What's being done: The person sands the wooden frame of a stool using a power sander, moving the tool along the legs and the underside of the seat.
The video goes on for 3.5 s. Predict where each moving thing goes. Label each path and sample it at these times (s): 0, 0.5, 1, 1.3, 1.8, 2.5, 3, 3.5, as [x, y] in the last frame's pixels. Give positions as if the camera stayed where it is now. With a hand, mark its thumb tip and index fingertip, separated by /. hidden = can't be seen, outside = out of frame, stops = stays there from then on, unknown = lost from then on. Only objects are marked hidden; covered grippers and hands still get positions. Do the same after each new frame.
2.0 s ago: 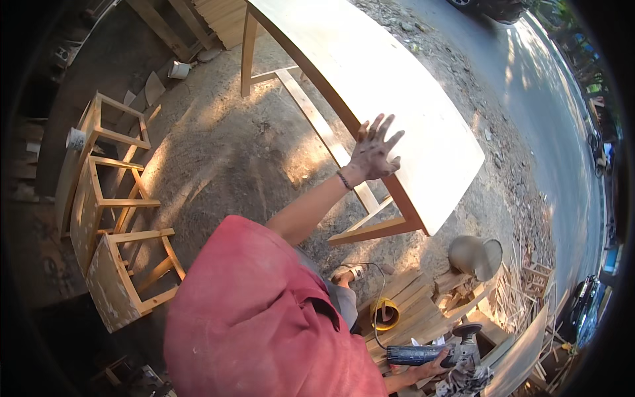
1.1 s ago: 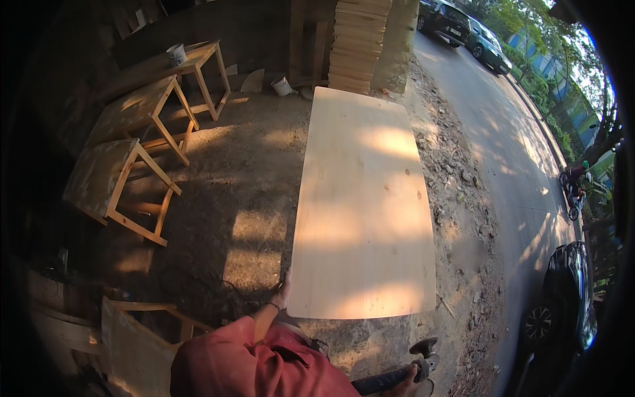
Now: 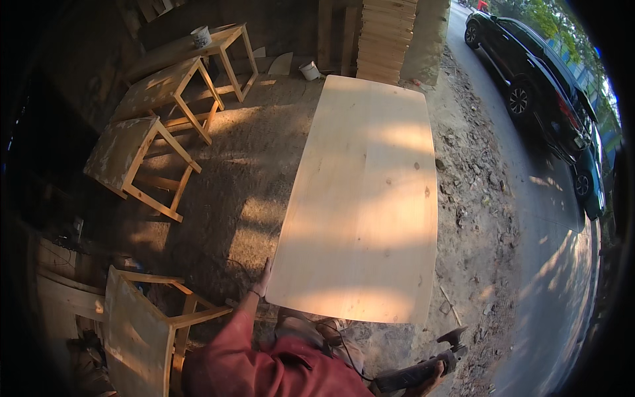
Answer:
large pale wooden table: [359, 198] [363, 201] [375, 180] [389, 158] [407, 140] [383, 104] [374, 100] [374, 100]
corded power sander: [422, 370] [425, 369] [453, 364] [462, 351] [448, 310] [409, 227] [432, 205] [393, 160]
left hand: [265, 260]/[276, 265] [314, 289]/[330, 287] [346, 265]/[329, 239] [340, 129]/[341, 140] [347, 73]/[363, 76] [364, 71]/[386, 87] [382, 121]/[387, 136] [368, 218]/[385, 189]
right hand: [434, 362]/[440, 356] [444, 363]/[443, 356] [457, 362]/[462, 354] [471, 356]/[471, 338] [452, 319]/[445, 298] [434, 241]/[415, 217] [469, 208]/[442, 184] [435, 163]/[397, 135]

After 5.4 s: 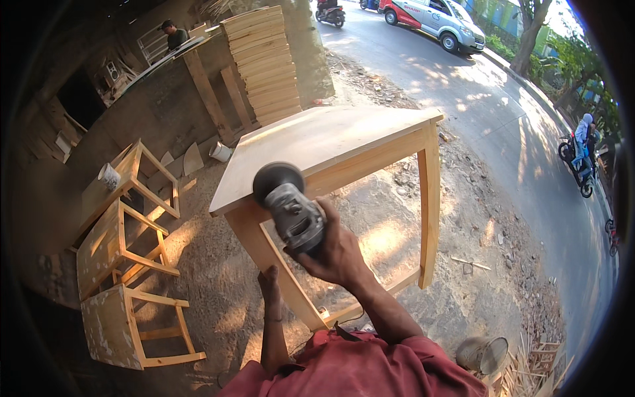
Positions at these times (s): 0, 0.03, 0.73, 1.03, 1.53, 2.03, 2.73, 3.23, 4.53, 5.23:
large pale wooden table: [332, 179] [335, 179] [349, 174] [342, 168] [343, 159] [349, 157] [349, 156] [349, 165] [300, 154] [302, 165]
corded power sander: [296, 213] [285, 217] [460, 151] [410, 141] [448, 125] [458, 144] [462, 132] [412, 128] [275, 211] [235, 184]
left hand: [273, 265]/[275, 262] [274, 264]/[276, 261] [267, 247]/[235, 248] [257, 242]/[227, 243] [256, 235]/[224, 239] [254, 235]/[224, 237] [252, 233]/[221, 237] [252, 234]/[222, 236] [282, 250]/[278, 240] [291, 264]/[290, 254]
right hand: [294, 249]/[325, 195] [287, 256]/[314, 199] [456, 151]/[473, 134] [403, 168]/[428, 131] [440, 138]/[459, 113] [463, 123]/[448, 130] [461, 131]/[466, 110] [411, 155]/[430, 117] [299, 238]/[282, 191] [257, 211]/[239, 163]

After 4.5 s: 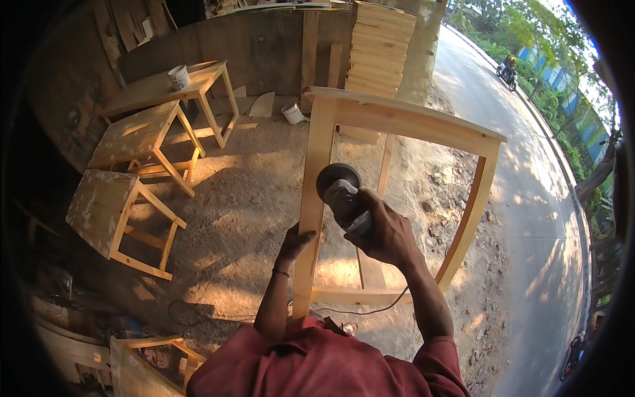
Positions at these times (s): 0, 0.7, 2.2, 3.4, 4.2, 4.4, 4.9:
large pale wooden table: [387, 164] [379, 173] [383, 185] [391, 181] [407, 185] [413, 184] [406, 178]
corded power sander: [345, 201] [324, 157] [384, 177] [412, 192] [436, 186] [471, 197] [484, 204]
left hand: [317, 235]/[317, 224] [316, 251]/[318, 243] [313, 255]/[314, 251] [301, 236]/[285, 217] [352, 192]/[362, 149] [359, 184]/[374, 144] [344, 194]/[356, 154]
right hand: [350, 237]/[363, 188] [330, 192]/[340, 141] [364, 198]/[408, 167] [392, 209]/[435, 186] [419, 205]/[454, 182] [457, 202]/[487, 188] [475, 205]/[500, 196]

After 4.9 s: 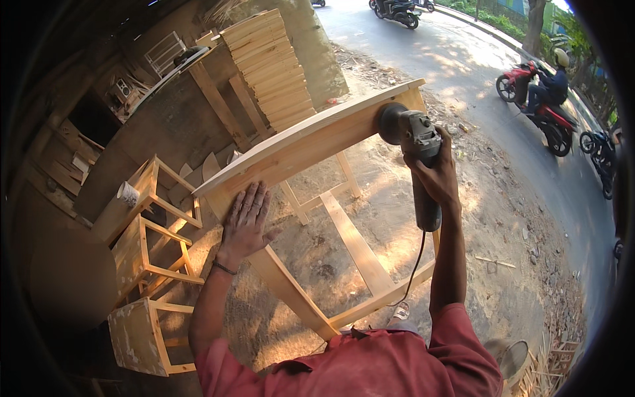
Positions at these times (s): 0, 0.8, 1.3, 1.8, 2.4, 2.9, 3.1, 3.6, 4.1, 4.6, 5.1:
large pale wooden table: [317, 184] [301, 203] [298, 205] [309, 190] [333, 175] [361, 169] [365, 172] [368, 170] [358, 174] [337, 179] [342, 174]
corded power sander: [419, 149] [289, 216] [292, 216] [265, 224] [395, 160] [438, 157] [448, 158] [461, 158] [453, 193] [445, 156] [447, 215]
left hand: [280, 230]/[266, 190] [250, 247]/[227, 218] [252, 250]/[228, 220] [247, 252]/[215, 220] [288, 224]/[275, 185] [333, 203]/[336, 172] [332, 200]/[344, 175] [342, 195]/[364, 178] [342, 177]/[365, 158] [299, 214]/[314, 186] [281, 172]/[274, 125]
right hand: [408, 158]/[433, 126] [293, 250]/[308, 200] [297, 248]/[312, 200] [276, 256]/[283, 209] [391, 188]/[410, 142] [436, 185]/[450, 141] [446, 185]/[461, 145] [454, 176]/[471, 141] [442, 203]/[466, 176] [435, 152]/[459, 135] [443, 211]/[463, 204]

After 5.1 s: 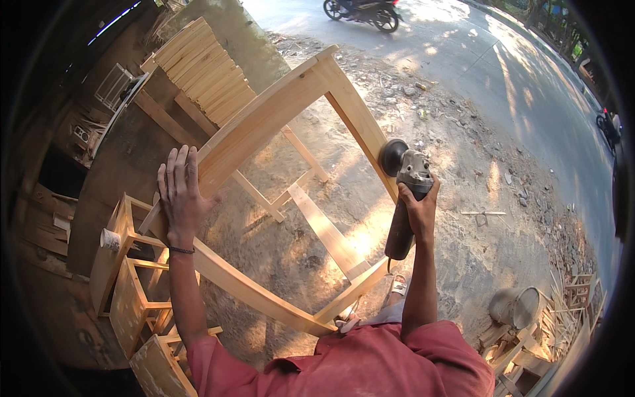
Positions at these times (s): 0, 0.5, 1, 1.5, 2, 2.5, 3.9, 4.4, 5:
large pale wooden table: [268, 179] [258, 178] [264, 189] [262, 180] [268, 175] [270, 167] [281, 167] stops
corded power sander: [409, 189] [406, 215] [379, 146] [394, 196] [411, 238] [420, 262] [424, 258] [420, 257] [424, 261]
left hand: [218, 189]/[193, 147] [209, 150]/[182, 126] [228, 178]/[197, 148] [212, 152]/[184, 126] [198, 135]/[173, 110] [191, 127]/[168, 104] stops
right hand: [402, 185]/[426, 172] [404, 207]/[425, 202] [364, 135]/[399, 118] [382, 192]/[412, 179] [406, 230]/[427, 224] [419, 252]/[435, 250] [425, 246]/[440, 248] stops

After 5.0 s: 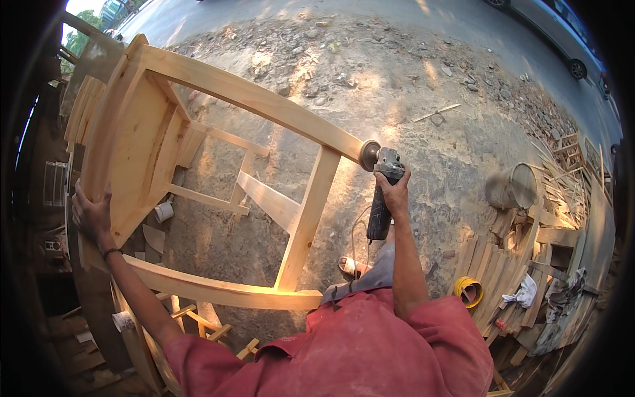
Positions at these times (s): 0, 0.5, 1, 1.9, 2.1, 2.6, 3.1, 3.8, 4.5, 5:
large pale wooden table: [195, 172] [201, 175] [204, 179] [194, 196] [192, 192] [201, 189] [207, 186] [218, 194] [218, 196] [213, 201]
corded power sander: [385, 185] [364, 178] [366, 174] [280, 80] [267, 57] [285, 67] [411, 157] [417, 145] [385, 152] [368, 143]
left hand: [105, 186]/[78, 181] [115, 192]/[85, 186] [127, 201]/[93, 195] [146, 210]/[107, 205] [146, 210]/[107, 207] [137, 206]/[101, 202] [117, 199]/[87, 191] [170, 267]/[159, 289] [157, 257]/[149, 274] [166, 261]/[158, 280]
right hand: [376, 175]/[398, 163] [357, 170]/[382, 153] [355, 165]/[381, 148] [255, 72]/[287, 45] [233, 40]/[258, 29] [257, 49]/[273, 46] [399, 143]/[397, 146] [414, 154]/[407, 135] [395, 158]/[365, 160] [379, 150]/[347, 142]

